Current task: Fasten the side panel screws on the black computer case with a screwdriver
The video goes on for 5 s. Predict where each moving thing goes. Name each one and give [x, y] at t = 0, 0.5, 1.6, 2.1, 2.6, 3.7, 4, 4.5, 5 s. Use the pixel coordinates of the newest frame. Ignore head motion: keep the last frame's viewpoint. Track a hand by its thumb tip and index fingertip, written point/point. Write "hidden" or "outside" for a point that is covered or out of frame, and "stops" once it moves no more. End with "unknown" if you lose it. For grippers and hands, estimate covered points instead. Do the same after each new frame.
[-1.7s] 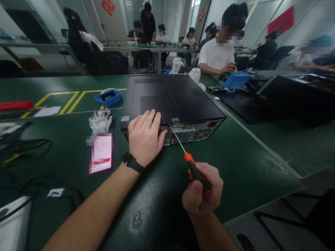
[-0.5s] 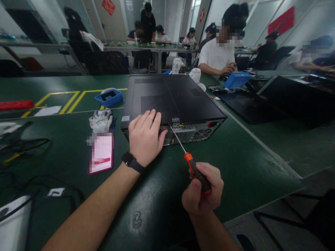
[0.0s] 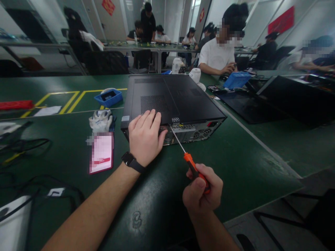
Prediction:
left hand: [164, 129]/[161, 113] [164, 129]/[161, 113] [164, 129]/[161, 113] [163, 131]/[159, 111] [103, 151]/[103, 129] [108, 157]/[108, 140] [111, 156]/[108, 140] [117, 154]/[108, 140] [118, 154]/[110, 141]

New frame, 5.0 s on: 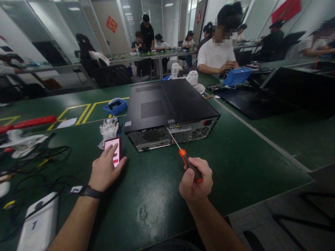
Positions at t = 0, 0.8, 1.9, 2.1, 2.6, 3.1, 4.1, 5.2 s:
left hand: [124, 156]/[117, 145] [161, 132]/[157, 115] [162, 132]/[164, 119] stops

